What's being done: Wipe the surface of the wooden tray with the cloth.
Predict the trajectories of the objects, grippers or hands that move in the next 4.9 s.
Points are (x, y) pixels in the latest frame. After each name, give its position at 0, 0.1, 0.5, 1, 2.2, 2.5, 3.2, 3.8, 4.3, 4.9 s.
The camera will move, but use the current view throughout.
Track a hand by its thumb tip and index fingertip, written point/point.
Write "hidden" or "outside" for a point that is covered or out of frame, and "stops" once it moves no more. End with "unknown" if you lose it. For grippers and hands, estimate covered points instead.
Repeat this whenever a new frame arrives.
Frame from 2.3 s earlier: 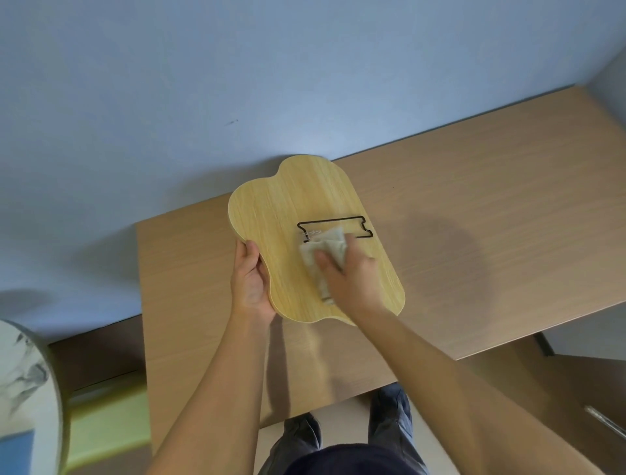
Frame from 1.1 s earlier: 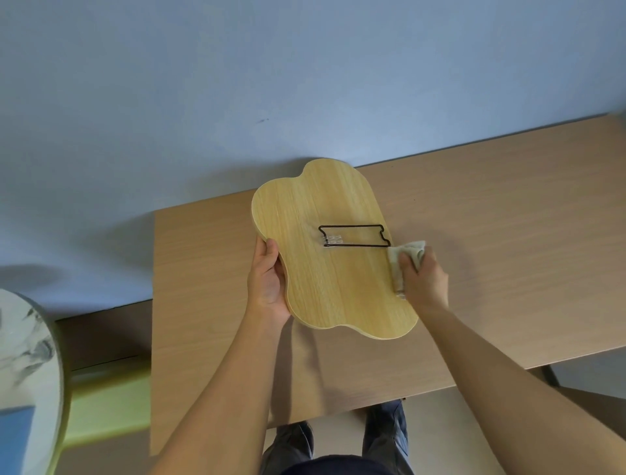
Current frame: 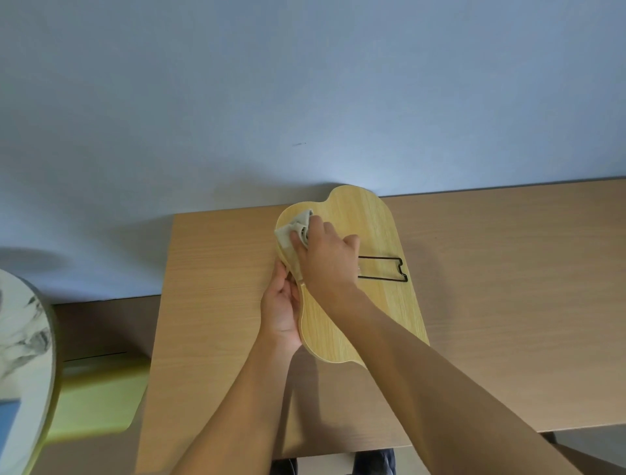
folded off-white cloth: (295, 242) (313, 237) (297, 215) (340, 213) (349, 211) (399, 213) (402, 211) (402, 229) (351, 196) (374, 231)
left hand: (282, 262)/(304, 254) (283, 261)/(305, 253) (284, 259)/(305, 252) (295, 263)/(301, 248) (308, 266)/(303, 245) (307, 267)/(303, 246) (303, 270)/(300, 250) stops
right hand: (298, 228)/(315, 227) (312, 226)/(328, 227) (298, 198)/(309, 205) (346, 215)/(351, 206) (353, 196)/(358, 204) (402, 198)/(409, 204) (405, 197)/(411, 204) (405, 216)/(410, 228) (356, 182)/(361, 191) (373, 214)/(381, 228)

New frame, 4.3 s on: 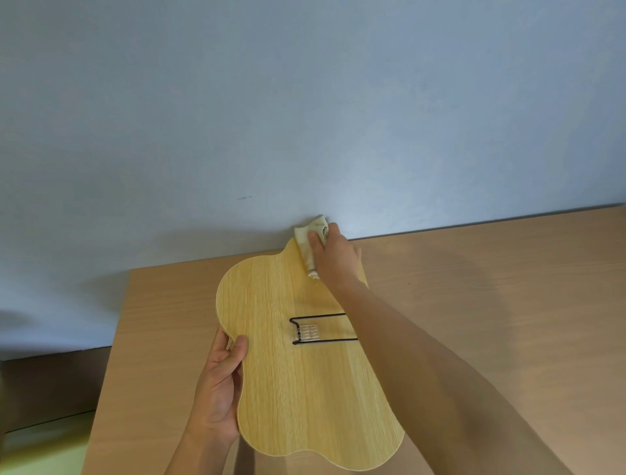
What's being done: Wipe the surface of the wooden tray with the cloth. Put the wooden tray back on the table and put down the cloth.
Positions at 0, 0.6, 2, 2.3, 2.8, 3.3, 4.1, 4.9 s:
folded off-white cloth: (312, 245) (323, 291) (408, 328) (402, 320) (434, 297) (482, 273) outside (198, 282)
cloud-shaped wooden tray with mirror face: (306, 350) (306, 345) (315, 343) (339, 344) (413, 342) (463, 330) stops
left hand: (246, 339)/(248, 313) (247, 337)/(249, 309) (270, 326)/(266, 294) (308, 309)/(302, 274) (418, 278)/(401, 226) (500, 265)/(465, 217) (547, 235)/(485, 216) (171, 264)/(185, 268)
right hand: (315, 231)/(323, 238) (322, 273)/(332, 287) (409, 312)/(419, 323) (404, 290)/(385, 309) (436, 267)/(414, 276) (473, 268)/(454, 275) outside/(618, 226) (191, 266)/(199, 261)

